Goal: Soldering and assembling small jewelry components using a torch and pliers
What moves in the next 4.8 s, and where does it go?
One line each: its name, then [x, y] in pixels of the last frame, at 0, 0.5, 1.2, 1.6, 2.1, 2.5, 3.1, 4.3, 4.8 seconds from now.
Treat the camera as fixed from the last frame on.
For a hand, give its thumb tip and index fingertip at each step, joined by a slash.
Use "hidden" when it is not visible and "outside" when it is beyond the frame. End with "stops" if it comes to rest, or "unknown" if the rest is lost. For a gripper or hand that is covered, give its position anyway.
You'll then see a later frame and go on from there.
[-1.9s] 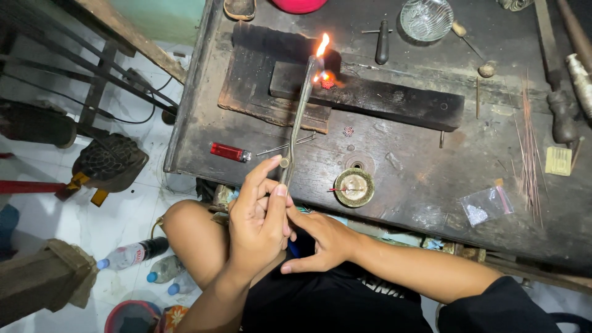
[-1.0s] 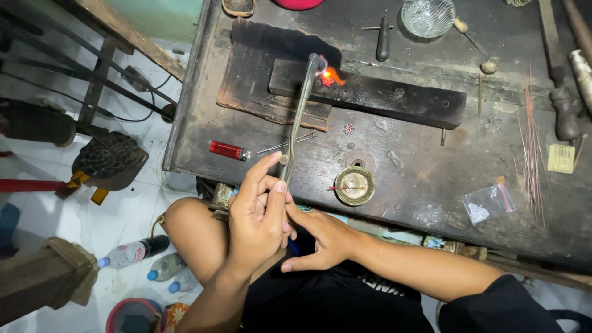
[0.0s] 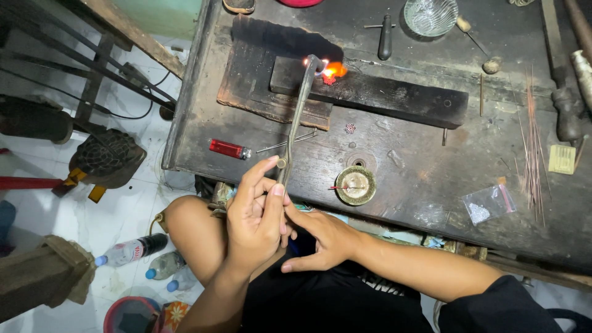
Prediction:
metal gas torch: [295, 125] [303, 127] [303, 126] [303, 126] [299, 126] [298, 125] [297, 125] [333, 138] [334, 140]
left hand: [279, 189]/[274, 160] [281, 191]/[283, 161] [280, 189]/[285, 161] [279, 187]/[284, 162] [274, 188]/[278, 163] [277, 187]/[280, 161] [275, 185]/[278, 160] [292, 197]/[311, 178] [291, 199]/[316, 180]
right hand: [285, 270]/[281, 197] [285, 270]/[274, 199] [284, 269]/[275, 195] [284, 269]/[275, 195] [284, 269]/[274, 198] [283, 268]/[275, 196] [284, 267]/[274, 197] [286, 268]/[279, 232] [286, 266]/[284, 234]

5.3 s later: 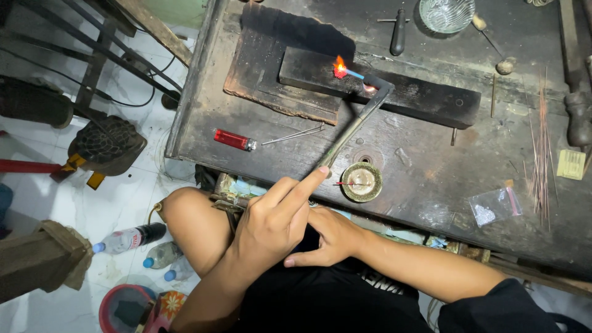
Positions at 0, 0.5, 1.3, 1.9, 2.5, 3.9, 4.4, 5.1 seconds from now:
metal gas torch: [346, 135] [322, 123] [312, 116] [311, 113] [309, 113] hidden hidden hidden
light blue tool drawer: [342, 215] [342, 215] [342, 215] [342, 215] [342, 215] [334, 227] [321, 270] [327, 269]
left hand: [298, 193]/[327, 175] [289, 183]/[303, 159] [288, 175]/[293, 146] [286, 172]/[291, 144] [285, 168]/[290, 139] [178, 99]/[178, 96] [266, 179]/[267, 168] [335, 199]/[327, 178]
right hand: [288, 260]/[289, 228] [286, 261]/[277, 198] [287, 261]/[285, 184] [287, 261]/[285, 183] [288, 261]/[286, 183] [357, 245]/[359, 233] [338, 318]/[342, 302] [356, 212]/[379, 161]

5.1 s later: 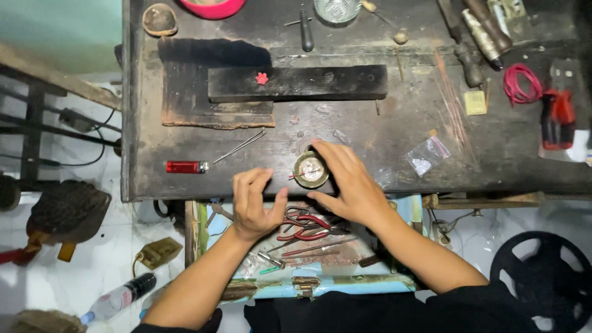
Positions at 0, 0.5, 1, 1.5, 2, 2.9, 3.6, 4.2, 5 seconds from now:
small round brass cup: [311, 170] [386, 119] [411, 97] stops
steel tweezers: [239, 147] [239, 147] [244, 142] [234, 90] [233, 95] [233, 98] [226, 101] [290, 145] [246, 106]
ribbed glass bowl: [337, 7] [337, 7] [337, 7] [337, 7] [337, 7] [337, 7] [331, 27] [322, 137] [344, 23]
left hand: [287, 190]/[273, 174] [280, 183]/[270, 168] [238, 152]/[237, 146] [228, 101]/[230, 93] [227, 98]/[231, 94] [219, 100]/[230, 93] [210, 103]/[223, 99] [276, 152]/[295, 142] [235, 117]/[236, 105]
right hand: [309, 196]/[312, 145] [369, 140]/[404, 92] [388, 120]/[439, 65] [348, 142]/[362, 129] [355, 138]/[366, 128] [343, 31]/[360, 4] [316, 58]/outside [317, 169]/[323, 92] [326, 44]/outside

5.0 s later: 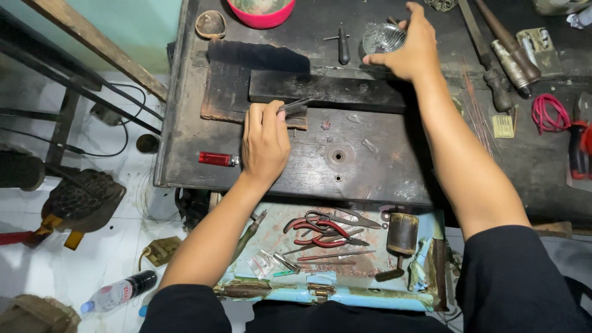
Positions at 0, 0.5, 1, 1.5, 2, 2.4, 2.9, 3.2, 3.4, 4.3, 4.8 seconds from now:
flower-shaped metal jewelry piece: [326, 125] [326, 125] [325, 127] [362, 128] [401, 107] [412, 109] [379, 103] [344, 94] [336, 101] [333, 107] [330, 88]
steel tweezers: [290, 106] [250, 100] [287, 114] [310, 138] [258, 115] [245, 94] [213, 69] [172, 63] [167, 62] [250, 102] [253, 89]
long black soldering block: [333, 92] [333, 92] [333, 92] [333, 92] [333, 92] [333, 92] [297, 81] [262, 77] [256, 77] [254, 81] [254, 69]
left hand: [279, 114]/[281, 105] [269, 112]/[246, 104] [286, 126]/[281, 117] [307, 144]/[306, 141] [262, 116]/[262, 116] [257, 101]/[245, 89] [221, 82]/[215, 79] [188, 71]/[186, 80] [186, 70]/[179, 83] [293, 142]/[243, 110] [295, 127]/[248, 101]
right hand: [364, 60]/[408, 6] [348, 132]/[351, 113] [324, 133]/[330, 122] [358, 136]/[366, 119] [396, 110]/[406, 100] [407, 112]/[418, 106] [376, 108]/[383, 100] [341, 97]/[346, 92] [333, 107]/[339, 101] [332, 112]/[334, 101] [329, 94]/[332, 84]

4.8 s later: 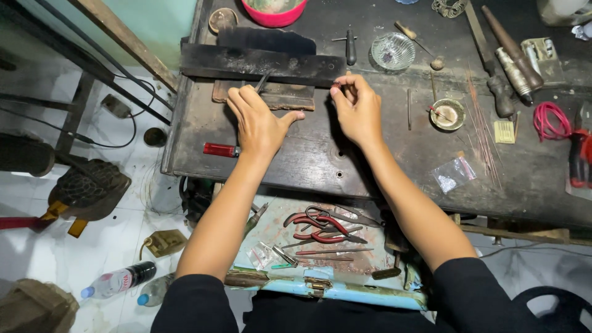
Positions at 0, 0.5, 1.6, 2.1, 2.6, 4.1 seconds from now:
flower-shaped metal jewelry piece: [337, 85] [346, 77] [381, 131] [389, 138] [392, 138] [381, 156]
steel tweezers: [262, 83] [279, 86] [291, 140] stops
scorched flat tile: [265, 72] [267, 59] stops
red-handled pliers: [330, 237] [330, 237] [330, 237] [354, 244] [356, 223] [340, 184]
left hand: [300, 122]/[257, 93] [303, 102]/[255, 84] [347, 176]/[344, 166] [353, 237]/[354, 235] [363, 198]/[373, 208] [353, 181]/[365, 151]
right hand: [335, 91]/[338, 82] [343, 83]/[345, 78] [377, 138]/[386, 124] [388, 145]/[399, 132] [385, 148]/[401, 131] [379, 164]/[387, 147]

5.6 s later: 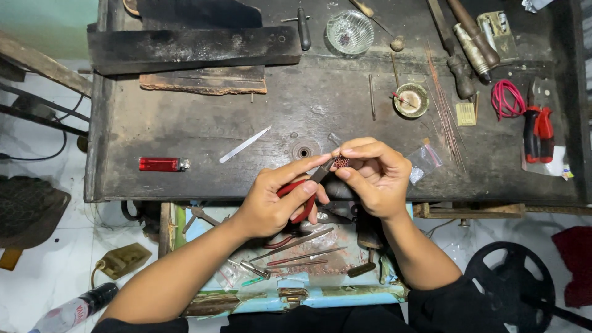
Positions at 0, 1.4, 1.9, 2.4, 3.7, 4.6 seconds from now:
flower-shaped metal jewelry piece: [340, 162] [339, 152] [343, 151] [342, 153] [335, 144] [334, 147]
red-handled pliers: [305, 190] [304, 189] [304, 189] [303, 190] [304, 177] [303, 180]
left hand: [314, 186]/[330, 160] [312, 186]/[330, 159] [310, 183]/[329, 155] [309, 181]/[329, 156] [311, 174]/[328, 149] [312, 174]/[327, 153]
right hand: [340, 170]/[345, 155] [345, 159]/[351, 144] [345, 158]/[354, 138] [337, 159]/[343, 150] [335, 149]/[337, 137] [332, 148]/[334, 142]

